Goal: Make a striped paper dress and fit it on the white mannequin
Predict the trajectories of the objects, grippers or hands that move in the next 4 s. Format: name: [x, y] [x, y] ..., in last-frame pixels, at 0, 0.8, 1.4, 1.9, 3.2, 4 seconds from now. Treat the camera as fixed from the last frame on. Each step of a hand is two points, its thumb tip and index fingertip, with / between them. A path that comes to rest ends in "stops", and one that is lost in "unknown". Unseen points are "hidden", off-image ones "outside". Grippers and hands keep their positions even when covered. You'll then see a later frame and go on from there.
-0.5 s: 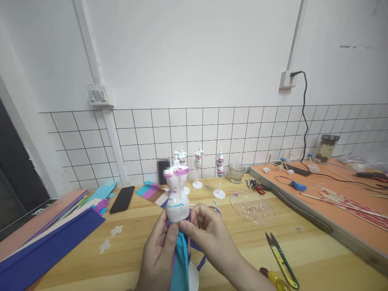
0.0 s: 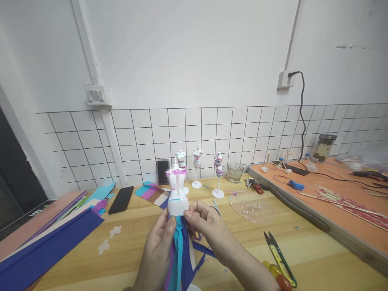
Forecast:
white mannequin with striped paper skirt: [179, 220] [171, 222] [160, 217] [166, 222] [156, 219] [155, 221]
left hand: [180, 216]/[179, 200] [174, 208]/[173, 202] [163, 203]/[157, 202] [169, 210]/[163, 207] [151, 201]/[156, 195] [153, 202]/[159, 202]
right hand: [183, 211]/[191, 220] [181, 214]/[185, 220] [178, 251]/[168, 222] [179, 233]/[170, 218] [179, 234]/[177, 210] [175, 246]/[169, 249]

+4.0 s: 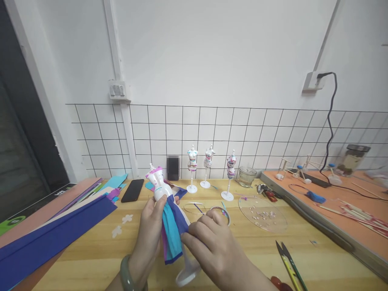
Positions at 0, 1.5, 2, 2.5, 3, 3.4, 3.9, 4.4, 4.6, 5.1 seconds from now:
white mannequin with striped paper skirt: [170, 213] [183, 220] [195, 226] [197, 224] [195, 224] [187, 224] [189, 227] [193, 222] [193, 223] [196, 223]
left hand: [168, 194]/[172, 196] [185, 202]/[183, 193] [183, 205]/[196, 197] [184, 205]/[195, 199] [193, 208]/[192, 195] [192, 208]/[191, 197] [190, 206]/[195, 203] [193, 208]/[196, 198] [194, 211]/[196, 199] [191, 207]/[199, 206]
right hand: [191, 239]/[183, 242] [195, 223]/[201, 189] [193, 220]/[190, 211] [199, 217]/[189, 202] [199, 216]/[188, 201] [195, 212]/[184, 214] [192, 219]/[187, 225] [198, 209]/[191, 219] [196, 212]/[190, 221] [198, 210]/[193, 222]

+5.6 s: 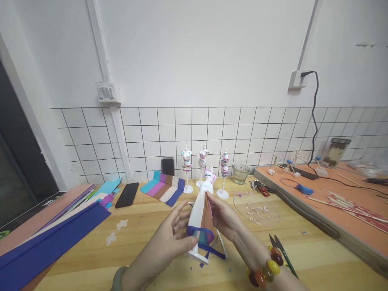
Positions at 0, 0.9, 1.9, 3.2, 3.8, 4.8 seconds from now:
white mannequin with striped paper skirt: [202, 210] [205, 203] [208, 202] [196, 223] [193, 218] [189, 218]
left hand: [199, 237]/[188, 201] [186, 221]/[177, 201] [212, 238]/[209, 236] [190, 213]/[196, 212] [188, 212]/[191, 210] [185, 209]/[192, 203]
right hand: [206, 193]/[201, 200] [212, 188]/[210, 193] [216, 187]/[212, 193] [196, 208]/[192, 221] [198, 205]/[193, 221] [197, 201]/[188, 217]

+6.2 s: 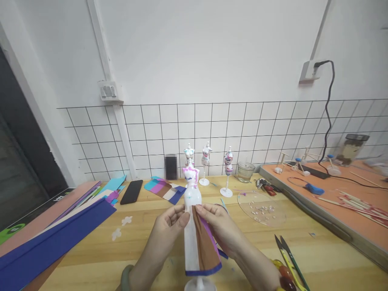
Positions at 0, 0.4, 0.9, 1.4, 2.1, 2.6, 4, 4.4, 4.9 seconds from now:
white mannequin with striped paper skirt: [196, 221] [205, 210] [201, 211] [212, 204] [217, 207] [210, 208] [187, 219] [175, 213] [171, 212]
left hand: [191, 210]/[193, 205] [200, 242]/[193, 201] [180, 231]/[189, 204] [199, 226]/[186, 200] [208, 236]/[202, 220] [201, 232]/[205, 239] [188, 213]/[191, 204] [175, 204]/[179, 198] [168, 199]/[174, 196]
right hand: [197, 205]/[190, 212] [209, 193]/[202, 200] [207, 195]/[200, 196] [217, 187]/[211, 189] [217, 187]/[213, 197] [213, 190]/[209, 196] [190, 214]/[180, 205] [187, 216]/[182, 204] [169, 260]/[175, 257]

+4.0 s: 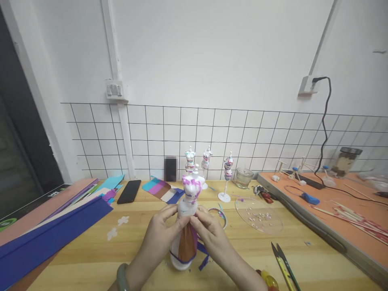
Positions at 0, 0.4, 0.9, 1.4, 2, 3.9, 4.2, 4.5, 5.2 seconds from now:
white mannequin with striped paper skirt: [188, 221] [176, 214] [171, 213] [158, 205] [158, 206] [174, 219] [173, 218] [159, 209] [158, 205]
left hand: [189, 215]/[193, 206] [176, 205]/[180, 199] [170, 200]/[175, 198] [155, 192]/[160, 192] [154, 194]/[158, 194] unknown
right hand: [191, 216]/[181, 207] [187, 218]/[182, 206] [167, 262]/[173, 260] [163, 270]/[165, 285] [169, 250]/[165, 267] [179, 248]/[175, 258] [179, 246]/[175, 252] [181, 245]/[178, 225] outside

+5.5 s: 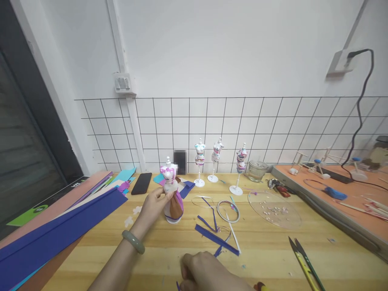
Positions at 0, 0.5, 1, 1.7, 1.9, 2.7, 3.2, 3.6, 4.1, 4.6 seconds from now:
wide dark blue paper strip: [217, 240] [217, 240] [217, 240] [217, 240] [217, 240] [217, 240] [202, 233] [213, 232] [203, 233] [198, 241]
narrow dark blue paper strip: [208, 224] [208, 224] [208, 224] [208, 224] [208, 224] [214, 210] [206, 226] [205, 230] [192, 222] [181, 225]
left hand: [174, 194]/[172, 191] [176, 191]/[173, 182] [176, 191]/[172, 180] [191, 213]/[188, 229] [200, 221]/[194, 241] [205, 221]/[203, 232] [209, 228]/[209, 224] [208, 223]/[210, 224] [197, 216]/[199, 216] [180, 201]/[184, 199]
right hand: [194, 287]/[186, 289] [193, 283]/[186, 285] [191, 284]/[186, 285] [198, 286]/[193, 288] [218, 253]/[222, 261] [223, 219]/[220, 226] [199, 250]/[196, 255] [211, 236]/[203, 238] [214, 248]/[206, 250] [214, 257]/[207, 252]

